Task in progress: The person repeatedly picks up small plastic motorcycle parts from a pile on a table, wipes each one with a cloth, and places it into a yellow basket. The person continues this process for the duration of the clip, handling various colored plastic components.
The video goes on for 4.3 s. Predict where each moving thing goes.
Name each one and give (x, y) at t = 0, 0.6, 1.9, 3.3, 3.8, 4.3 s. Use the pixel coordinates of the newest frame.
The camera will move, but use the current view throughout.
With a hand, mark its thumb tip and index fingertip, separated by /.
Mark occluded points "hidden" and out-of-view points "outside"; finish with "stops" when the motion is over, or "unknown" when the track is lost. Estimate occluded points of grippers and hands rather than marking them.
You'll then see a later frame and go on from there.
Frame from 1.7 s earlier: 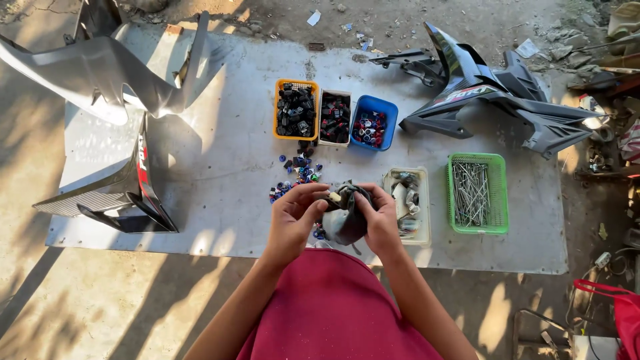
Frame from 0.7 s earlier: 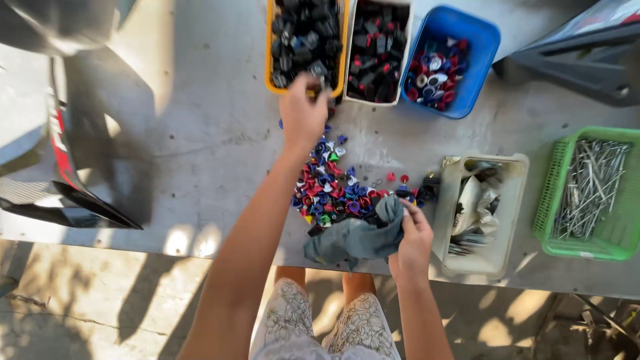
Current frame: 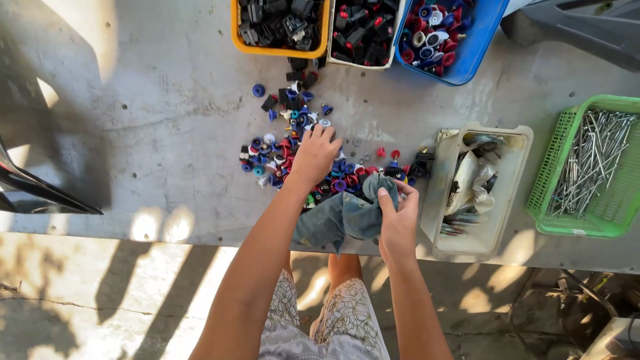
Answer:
grey-green wiping cloth: (350, 214) (342, 341) outside (392, 236) (379, 274) outside
small black plastic switch: hidden hidden hidden hidden (327, 201) outside
left hand: (334, 150)/(337, 143) outside/(356, 338) outside (396, 168)/(397, 163) (342, 205)/(341, 202) outside
right hand: (388, 191)/(394, 183) outside outside (416, 239)/(411, 230) (412, 269)/(409, 253) outside

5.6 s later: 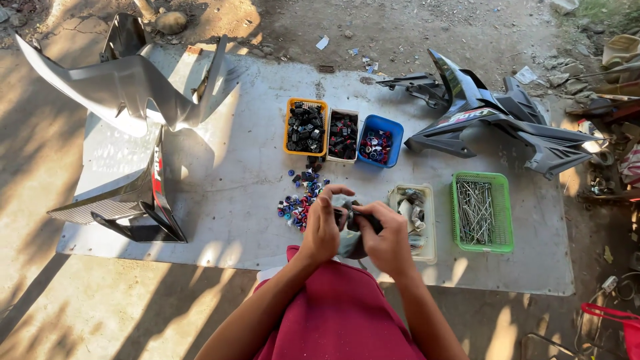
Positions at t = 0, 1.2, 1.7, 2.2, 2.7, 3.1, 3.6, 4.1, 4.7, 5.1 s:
grey-green wiping cloth: (351, 230) (336, 235) (334, 246) (353, 193) (332, 219) (336, 209) (338, 224) (350, 208) (341, 208) (358, 216)
small black plastic switch: (338, 215) (316, 209) (325, 202) (333, 195) (314, 169) hidden hidden hidden hidden hidden
left hand: (315, 196)/(352, 194) (308, 188)/(328, 190) (333, 200)/(344, 198) (329, 191)/(334, 199) (320, 167)/(319, 169) (339, 159)/(336, 154) (345, 215)/(345, 208) (349, 226)/(351, 214) (333, 197)/(345, 203) (337, 183)/(350, 190)
right hand: (355, 219)/(349, 213) (347, 216)/(334, 206) (337, 207)/(331, 227) (352, 193)/(338, 214) (354, 219)/(346, 216) (357, 221)/(361, 220) (366, 230)/(362, 227) (356, 226)/(354, 216) (342, 215)/(342, 205) (365, 197)/(363, 193)

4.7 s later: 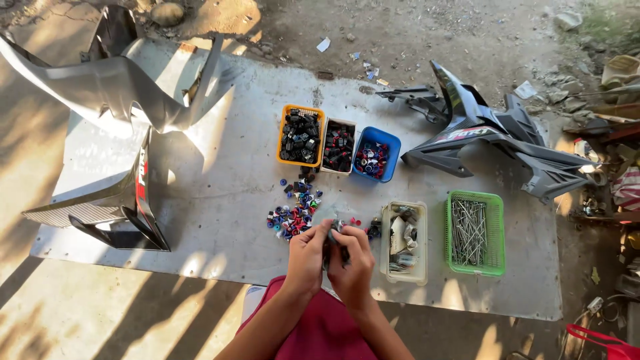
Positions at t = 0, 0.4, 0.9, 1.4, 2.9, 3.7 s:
grey-green wiping cloth: (332, 238) (349, 251) (350, 241) (344, 239) (353, 270) (341, 265)
black plastic switch with red button: (326, 243) (332, 224) (340, 240) hidden (330, 258) (319, 248)
left hand: (324, 223)/(337, 229) (329, 210)/(343, 218) (336, 212)/(352, 224) (320, 215)/(334, 205) (323, 233)/(319, 282) (332, 239)/(354, 209)
right hand: (332, 245)/(333, 235) (358, 231)/(356, 226) (354, 236)/(350, 234) (335, 237)/(336, 232) (348, 258)/(341, 253) (336, 256)/(327, 261)

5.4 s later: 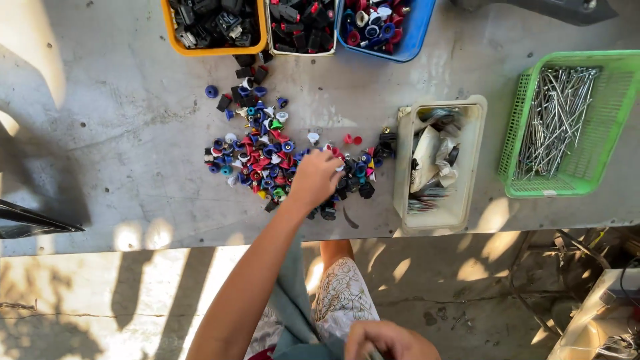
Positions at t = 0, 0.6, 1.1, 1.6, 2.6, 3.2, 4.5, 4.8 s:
grey-green wiping cloth: hidden (357, 266) outside outside outside outside outside outside
small black plastic connector: hidden (335, 216) outside outside outside outside outside outside
left hand: (340, 173)/(340, 166) (333, 220)/(341, 205) outside outside outside unknown

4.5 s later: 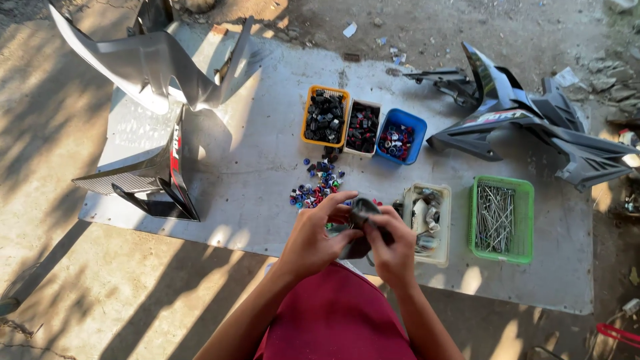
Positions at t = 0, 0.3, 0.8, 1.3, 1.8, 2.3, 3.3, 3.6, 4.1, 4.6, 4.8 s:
grey-green wiping cloth: (360, 226) (346, 235) (358, 227) (355, 250) (370, 257) (370, 256) (369, 234) (361, 220) (365, 209) (362, 195) (368, 199)
small black plastic connector: (349, 219) (346, 202) (317, 113) hidden hidden hidden hidden hidden hidden hidden hidden
black plastic switch block: hidden hidden hidden hidden hidden hidden (366, 215) (363, 207) (358, 194) (350, 176) (353, 187)
left hand: (357, 232)/(359, 192) (352, 210)/(352, 192) (323, 117)/(320, 110) (366, 217)/(366, 214) (349, 225)/(353, 219) (348, 227)/(350, 221) (357, 204)/(367, 218) (342, 182)/(352, 201) (342, 166)/(356, 185) (327, 157)/(356, 184) (330, 157)/(364, 191)
right hand: (364, 223)/(360, 223) (360, 218)/(354, 216) (380, 226)/(369, 222) (374, 269)/(375, 278) (390, 258)/(380, 257) (391, 258)/(380, 257) (375, 218)/(375, 211) (353, 220)/(352, 197) (353, 197)/(353, 190) (352, 185)/(351, 187) (380, 173)/(376, 180)

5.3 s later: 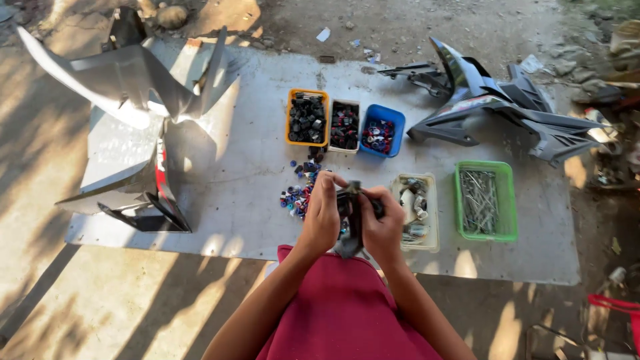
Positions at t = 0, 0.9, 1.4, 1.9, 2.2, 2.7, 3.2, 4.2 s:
grey-green wiping cloth: (352, 220) (341, 207) (352, 225) (343, 219) (353, 210) (335, 229) (336, 216) (327, 235)
black plastic switch block: (341, 201) (331, 206) (333, 208) (330, 215) (328, 219) (318, 194) (310, 207) (286, 195)
left hand: (325, 180)/(351, 190) (314, 193)/(337, 219) (314, 178)/(345, 204) (326, 180)/(343, 206) (314, 188)/(330, 207) (313, 187)/(322, 179) (288, 177)/(318, 193) (290, 189)/(294, 198)
right hand: (364, 196)/(361, 198) (350, 199)/(345, 201) (368, 199)/(362, 200) (333, 214)/(334, 221) (370, 185)/(366, 183) (334, 200)/(328, 202) (349, 190)/(343, 190) (338, 216)/(334, 213)

